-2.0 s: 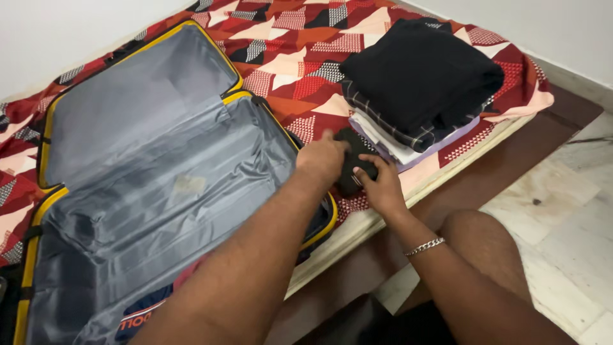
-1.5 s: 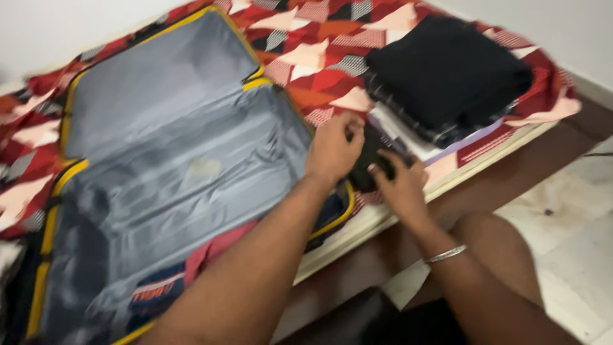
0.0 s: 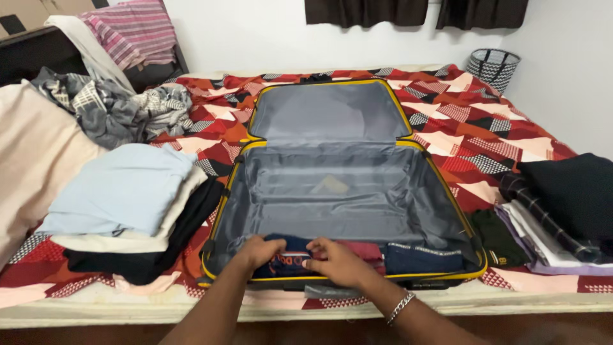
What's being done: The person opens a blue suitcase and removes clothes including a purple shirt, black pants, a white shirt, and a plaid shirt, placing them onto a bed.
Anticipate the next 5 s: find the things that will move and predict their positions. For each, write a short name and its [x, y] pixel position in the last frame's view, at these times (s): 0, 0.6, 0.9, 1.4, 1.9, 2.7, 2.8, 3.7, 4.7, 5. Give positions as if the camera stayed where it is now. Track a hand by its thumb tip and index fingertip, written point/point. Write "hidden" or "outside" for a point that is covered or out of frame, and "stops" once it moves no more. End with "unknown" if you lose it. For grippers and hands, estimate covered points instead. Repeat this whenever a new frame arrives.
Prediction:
navy underwear with orange lettering: [284, 257] [314, 203] [378, 196] [495, 182] [534, 215] [529, 227] [530, 227] [516, 242] stops
maroon underwear with white print: [358, 255] [358, 255] [358, 255] [358, 255] [358, 255] [358, 255] [358, 255] [350, 255] [341, 237] [348, 227]
left hand: [283, 248]/[278, 252] [306, 205]/[283, 189] [371, 199]/[330, 176] [467, 170]/[427, 146] [511, 209]/[515, 199] [516, 218]/[510, 211] [510, 201]/[507, 193] [337, 246]/[320, 245] [338, 232]/[338, 217] [342, 212]/[338, 199]
right hand: [307, 264]/[310, 248] [325, 219]/[327, 211] [376, 211]/[396, 183] [504, 199]/[515, 173] [541, 230]/[539, 219] [522, 252]/[524, 231] [525, 244]/[528, 227] [362, 232]/[371, 232] [354, 255]/[352, 236] [365, 244]/[364, 232]

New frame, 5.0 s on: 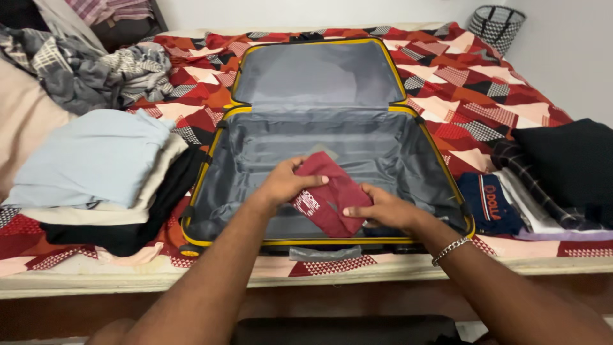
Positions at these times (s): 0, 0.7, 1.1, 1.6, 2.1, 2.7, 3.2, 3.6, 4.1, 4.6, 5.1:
maroon underwear with white print: [330, 195] [435, 161] [498, 159] [502, 182] [497, 191] [496, 186] stops
navy underwear with white-lettered waistband: [385, 230] [385, 230] [385, 230] [385, 230] [385, 230] [385, 230] [389, 233] [396, 229] [391, 213] [389, 185] [441, 152]
left hand: [324, 179]/[321, 165] [417, 126]/[412, 127] [488, 128]/[479, 123] [502, 158]/[500, 148] [503, 162]/[498, 156] [400, 172]/[393, 165] [392, 228]/[357, 218] [396, 228]/[379, 239] [388, 206]/[378, 202] [381, 165]/[369, 163] [443, 134]/[444, 136]
right hand: [347, 211]/[348, 199] [460, 170]/[463, 148] [501, 189]/[539, 154] [504, 198]/[517, 179] [502, 203]/[517, 183] [506, 177]/[514, 165] [427, 207]/[431, 202] [420, 221]/[424, 211] [405, 232]/[420, 193] [404, 212]/[421, 162] [445, 194]/[461, 144]

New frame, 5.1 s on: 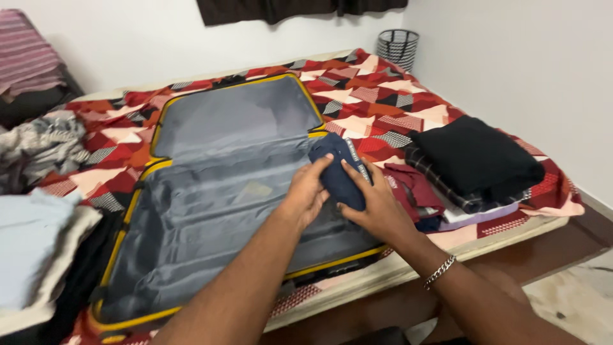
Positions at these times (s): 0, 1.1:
navy underwear with white-lettered waistband: [340, 172] [413, 179]
left hand: [328, 158]/[335, 158] [400, 193]/[399, 178]
right hand: [340, 212]/[341, 165] [406, 197]/[414, 177]

